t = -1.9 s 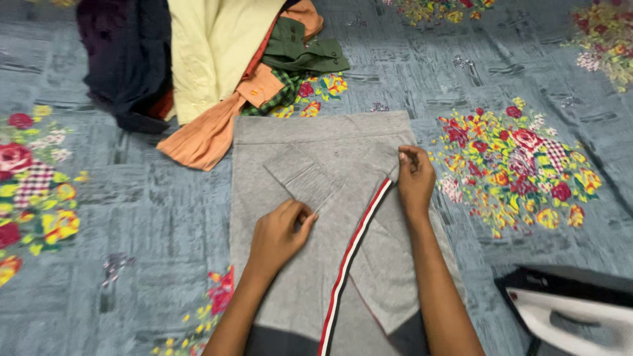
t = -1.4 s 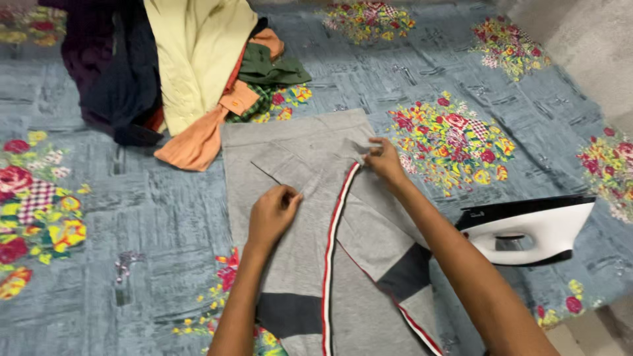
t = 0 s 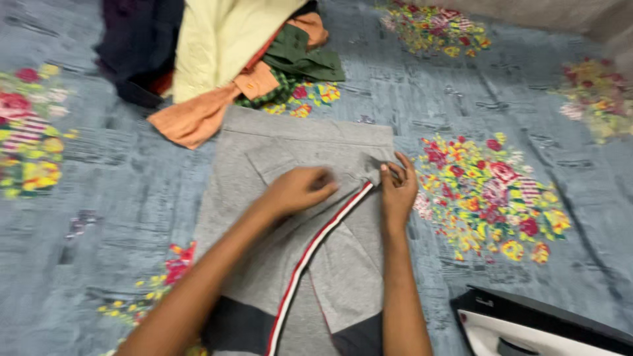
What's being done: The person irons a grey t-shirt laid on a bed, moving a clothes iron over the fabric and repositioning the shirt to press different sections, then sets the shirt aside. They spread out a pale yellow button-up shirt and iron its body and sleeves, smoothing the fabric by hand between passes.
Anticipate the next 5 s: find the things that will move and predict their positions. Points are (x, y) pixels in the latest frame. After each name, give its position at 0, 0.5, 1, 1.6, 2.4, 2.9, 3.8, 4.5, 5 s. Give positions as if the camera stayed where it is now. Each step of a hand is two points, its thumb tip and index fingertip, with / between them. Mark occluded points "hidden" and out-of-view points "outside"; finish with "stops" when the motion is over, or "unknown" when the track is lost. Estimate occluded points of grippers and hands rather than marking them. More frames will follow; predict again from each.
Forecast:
grey striped long-sleeve t-shirt: (302, 247) (306, 243) (302, 243) (304, 282) (296, 287) (303, 277) (310, 270) (307, 263) (305, 277)
left hand: (333, 190)/(326, 185) (346, 148)/(342, 142) (247, 285)/(244, 254) (222, 273)/(207, 285) (214, 283)/(203, 280) (276, 287)/(276, 252) (289, 272)/(284, 236) (297, 303)/(290, 287) (308, 294)/(306, 251)
right hand: (383, 167)/(396, 153) (380, 170)/(409, 150) (366, 170)/(366, 158) (309, 305)/(318, 278) outside (281, 293)/(293, 265) (359, 178)/(373, 175) (370, 185)/(376, 186) (344, 179)/(359, 158)

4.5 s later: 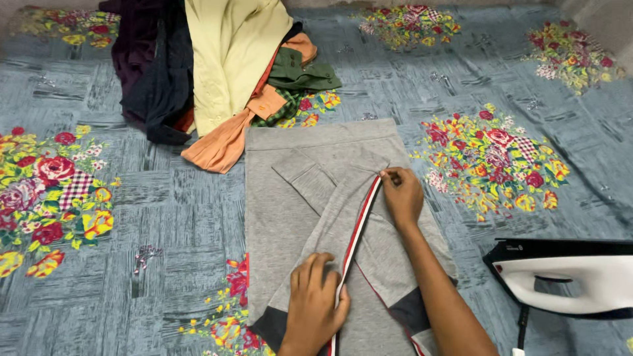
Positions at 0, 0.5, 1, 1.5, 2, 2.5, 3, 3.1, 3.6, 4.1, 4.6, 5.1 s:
grey striped long-sleeve t-shirt: (346, 252) (347, 267) (350, 271) (345, 268) stops
black and white clothes iron: (564, 279) (564, 279) (564, 279) (564, 279) (476, 317) (350, 318) (349, 237) (347, 220) (384, 224) (379, 170) (392, 216) (382, 168)
left hand: (345, 291)/(336, 278) (353, 281)/(341, 243) (358, 286)/(343, 248) (452, 353)/(440, 309) (347, 312)/(339, 283) (329, 336)/(294, 286) (339, 347)/(295, 294) (339, 344)/(296, 293) (350, 251)/(344, 221) (348, 263)/(339, 230) stops
right hand: (382, 173)/(387, 174) (359, 173)/(368, 152) (383, 260)/(382, 237) (514, 277)/(563, 270) (491, 314)/(491, 290) (353, 291)/(347, 248) (356, 215)/(366, 179) (349, 193)/(360, 159) (375, 200)/(380, 165) (382, 143)/(392, 112) (393, 200)/(393, 165) (382, 145)/(391, 110)

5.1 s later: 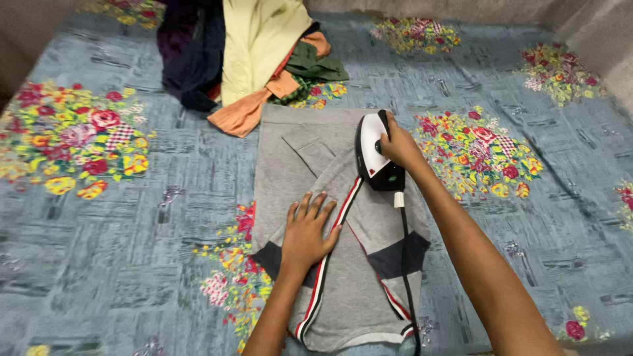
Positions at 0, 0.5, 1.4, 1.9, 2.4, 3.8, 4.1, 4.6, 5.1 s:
black and white clothes iron: (378, 150) (371, 202) (347, 231) (326, 182) (313, 267) (356, 190) (359, 179) (378, 173) (378, 142)
left hand: (339, 227)/(333, 201) (325, 238)/(317, 208) (286, 245)/(280, 218) (278, 243)/(274, 221) (268, 241)/(263, 220) (304, 272)/(302, 244) (303, 259)/(301, 237) (348, 222)/(344, 194) (344, 216)/(341, 191)
right hand: (380, 131)/(390, 102) (371, 187)/(368, 154) (348, 215)/(342, 183) (324, 166)/(325, 139) (318, 249)/(308, 214) (361, 178)/(367, 146) (359, 162)/(363, 133) (379, 157)/(385, 129) (376, 129)/(386, 117)

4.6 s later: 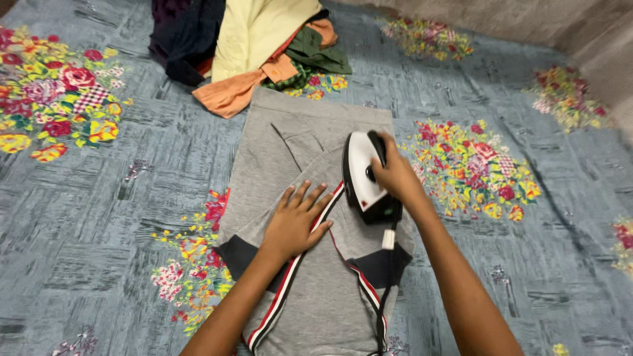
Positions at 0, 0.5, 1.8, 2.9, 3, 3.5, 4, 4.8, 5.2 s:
grey striped long-sleeve t-shirt: (316, 222) (316, 222) (316, 222) (321, 225) (321, 227) (321, 239) outside (310, 266) (302, 287)
black and white clothes iron: (369, 176) (373, 144) (494, 239) stops
left hand: (330, 224)/(330, 194) (327, 218)/(328, 190) (346, 316)/(353, 298) (250, 252)/(265, 239) (247, 254)/(262, 242) (235, 258)/(256, 246) outside (246, 219)/(236, 209) (205, 235)/(216, 225)
right hand: (372, 160)/(382, 131) (373, 130)/(385, 118) (477, 269)/(493, 253) (392, 281)/(370, 267) (392, 279)/(370, 267) (408, 274)/(393, 263) outside (365, 214)/(362, 213) (405, 237)/(393, 222)

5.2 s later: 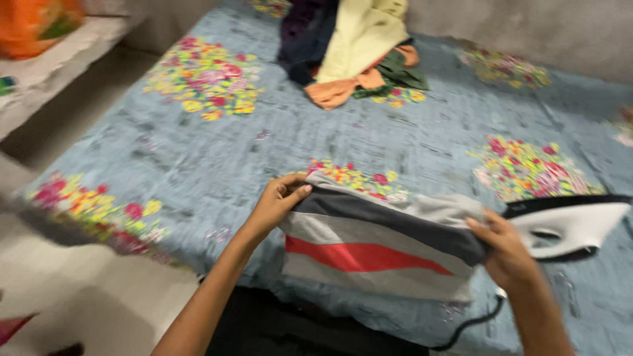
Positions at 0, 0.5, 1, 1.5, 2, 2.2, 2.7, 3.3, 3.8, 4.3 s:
grey striped long-sleeve t-shirt: (378, 242) (289, 223) outside (141, 201) (201, 195) (204, 198) (196, 197) (197, 193) (201, 190) (203, 194)
left hand: (309, 189)/(315, 185) (7, 185)/(16, 164) outside (21, 87)/(34, 78) (165, 109)/(163, 107) (172, 113)/(167, 108) (181, 100)/(173, 98) (213, 215)/(188, 190) (242, 235)/(236, 229) (96, 194)/(78, 178)
right hand: (471, 223)/(460, 212) (447, 167)/(439, 134) (44, 210)/(19, 161) (247, 171)/(248, 152) (288, 164)/(290, 161) (285, 162)/(288, 159) (282, 159)/(285, 154) (281, 152)/(285, 148) (284, 139)/(290, 136) (213, 163)/(207, 141)

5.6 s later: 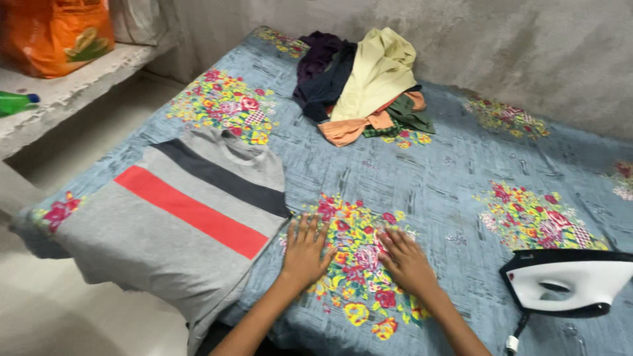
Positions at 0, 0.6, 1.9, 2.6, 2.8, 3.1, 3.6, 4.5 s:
pale yellow button-up shirt: (376, 71) (376, 71) (381, 85) (393, 127) (395, 128) (399, 145) (412, 207) (418, 259)
left hand: (336, 250)/(326, 219) (361, 196)/(356, 173) (354, 178)/(347, 177) (362, 178)/(351, 176) (387, 208)/(383, 205) (387, 239)/(388, 232) (356, 296)/(356, 288) outside
right hand: (381, 257)/(382, 234) (401, 253)/(408, 230) (367, 110)/(367, 118) (375, 282)/(367, 271) (367, 282)/(362, 279) (405, 261)/(392, 250) (452, 265)/(434, 246) (583, 263)/(574, 253)

